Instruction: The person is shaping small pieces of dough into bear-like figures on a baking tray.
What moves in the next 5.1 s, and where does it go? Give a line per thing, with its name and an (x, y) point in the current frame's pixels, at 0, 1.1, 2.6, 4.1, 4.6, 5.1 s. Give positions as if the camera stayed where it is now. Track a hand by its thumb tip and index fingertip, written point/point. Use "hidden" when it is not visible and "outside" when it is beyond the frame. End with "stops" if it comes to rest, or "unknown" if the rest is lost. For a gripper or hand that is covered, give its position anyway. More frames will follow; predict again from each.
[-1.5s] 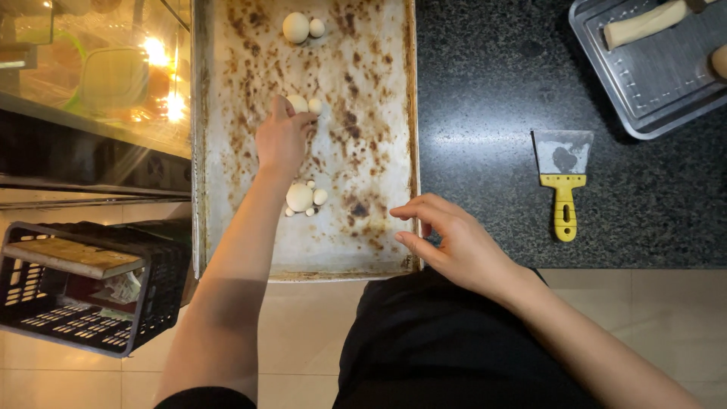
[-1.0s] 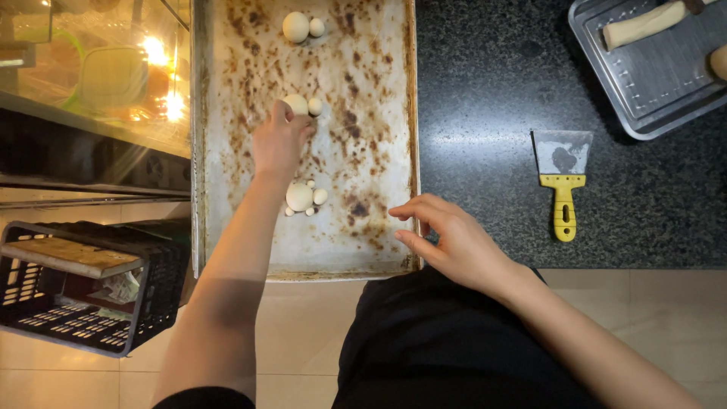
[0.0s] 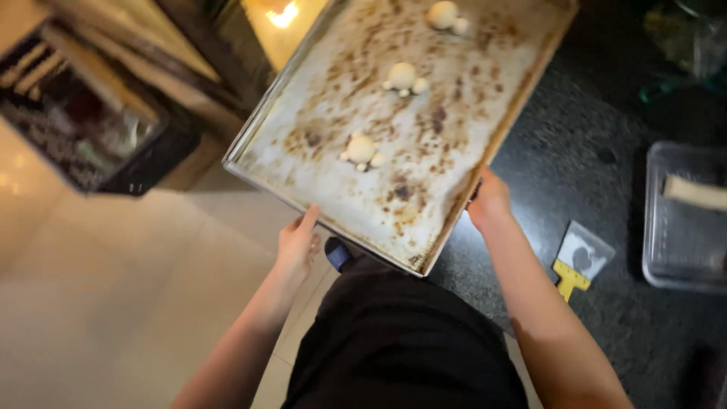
stained metal baking tray: (400, 102) (416, 122) stops
short strip of dough: hidden (306, 189) (477, 208) (482, 202) (433, 229) (434, 229)
left hand: (313, 207)/(318, 216) (285, 155)/(306, 165) (467, 201)/(472, 197) (473, 200)/(476, 200) (466, 197)/(463, 224) (460, 199)/(460, 204)
right hand: (482, 164)/(468, 164) (475, 221)/(465, 220) (494, 212)/(488, 191) (484, 215)/(492, 181) (474, 220)/(473, 208) (473, 218)/(476, 201)

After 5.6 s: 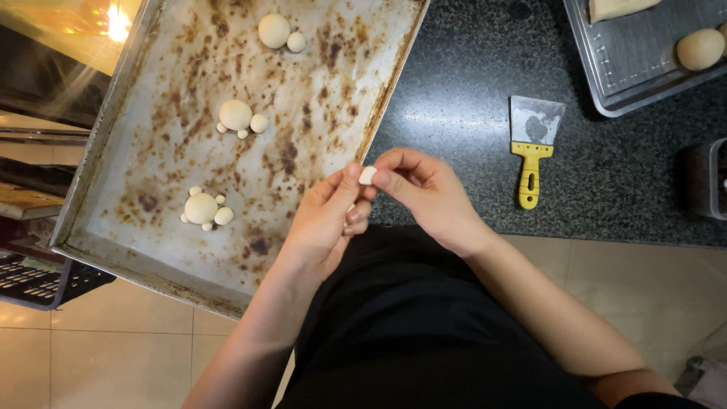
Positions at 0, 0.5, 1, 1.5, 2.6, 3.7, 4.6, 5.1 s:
short strip of dough: (350, 210) (342, 207) (333, 203) (323, 198) hidden hidden hidden (331, 218)
tiny dough ball: (367, 175) (366, 170) (367, 171) (365, 173) (359, 172) (369, 178) (395, 162) (385, 177)
left hand: (350, 166)/(368, 175) (355, 173)/(359, 165) (348, 170)/(368, 172) (365, 182)/(361, 162) (357, 178)/(378, 182) (362, 190)/(374, 178) (347, 195)/(362, 198) (334, 188)/(348, 188)
right hand: (378, 176)/(370, 180) (379, 174)/(369, 170) (382, 173)/(371, 176) (380, 177)/(368, 177) (370, 187)/(378, 169) (378, 183)/(365, 172) (382, 169)/(378, 165) (374, 182)/(371, 168)

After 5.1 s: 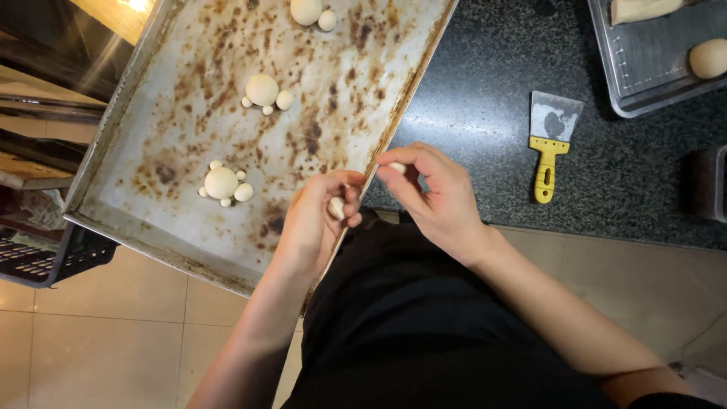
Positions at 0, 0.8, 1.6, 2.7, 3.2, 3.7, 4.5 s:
short strip of dough: (337, 208) hidden (279, 201) (279, 179) (299, 162) (373, 177) (367, 207)
tiny dough ball: (396, 168) (373, 173) hidden (244, 86) (250, 76) stops
left hand: (342, 178)/(356, 179) (362, 180)/(377, 188) (274, 197)/(284, 170) (284, 177)/(286, 165) (287, 161)/(288, 137) (355, 173)/(360, 137) (369, 194)/(379, 200)
right hand: (385, 172)/(383, 158) (381, 190)/(366, 163) (283, 70)/(274, 58) (251, 81)/(242, 83) (315, 126)/(304, 118) (376, 187)/(366, 167) (387, 191)/(385, 190)

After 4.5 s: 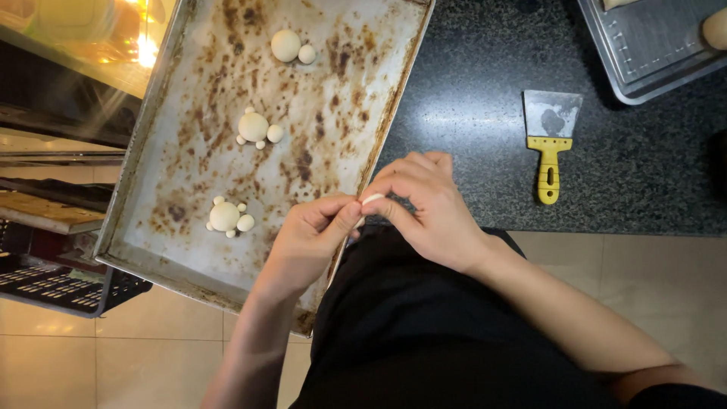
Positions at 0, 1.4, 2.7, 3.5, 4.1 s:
short strip of dough: (359, 223) (343, 231) hidden hidden hidden
tiny dough ball: (373, 199) (359, 202) (358, 189) (358, 184) (353, 183)
left hand: (358, 211)/(371, 214) (344, 190)/(361, 183) (344, 189)/(357, 186) (351, 191)/(369, 186) (353, 191)/(373, 188)
right hand: (368, 208)/(368, 207) (367, 202)/(357, 193) (370, 191)/(362, 192) (366, 193)/(371, 183) (369, 197)/(365, 187)

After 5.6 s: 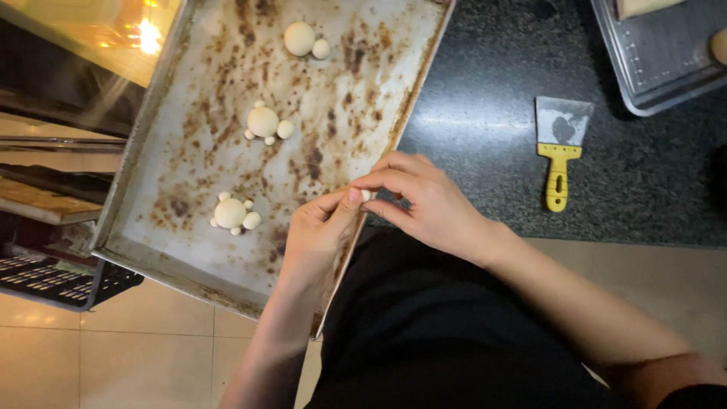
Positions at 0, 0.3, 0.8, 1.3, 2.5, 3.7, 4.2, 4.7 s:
short strip of dough: hidden (308, 220) (281, 220) (291, 217) (380, 196) (378, 207) (388, 215) (352, 206)
tiny dough ball: (366, 195) (318, 157) (269, 118) (269, 119) (281, 121) stops
tiny dough ball: hidden hidden hidden hidden hidden (408, 187) (419, 172) (395, 192)
left hand: (354, 193)/(370, 200) (297, 185)/(311, 172) (274, 198)/(280, 182) (283, 195)/(292, 180) (369, 197)/(383, 183) (390, 209)/(392, 199) (389, 215)/(399, 192) (382, 192)/(393, 188)
right hand: (367, 206)/(358, 185) (325, 167)/(317, 153) (285, 117)/(274, 115) (285, 120)/(273, 112) (394, 209)/(374, 174) (400, 197)/(397, 196) (416, 181)/(423, 151) (400, 208)/(401, 186)

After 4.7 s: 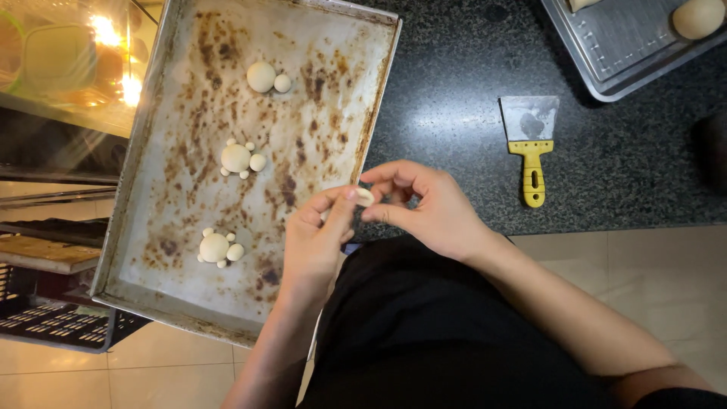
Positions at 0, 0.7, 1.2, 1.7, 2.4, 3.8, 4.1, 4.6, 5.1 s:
tiny dough ball: (363, 197) (356, 200) (357, 191) (353, 199) (353, 199) (358, 184) (359, 185) (343, 182) (366, 184)
left hand: (351, 198)/(364, 193) (340, 192)/(353, 198) (347, 200)/(349, 189) (335, 194)/(353, 195) (338, 200)/(345, 183) (348, 194)/(369, 193) (351, 197)/(371, 208) (349, 192)/(365, 195) (357, 196)/(378, 186)
right hand: (368, 211)/(368, 190) (368, 205)/(359, 199) (370, 197)/(358, 191) (366, 203)/(359, 203) (365, 200)/(357, 200) (365, 196)/(373, 187) (368, 197)/(374, 187) (374, 196)/(369, 185) (379, 183)/(362, 177)

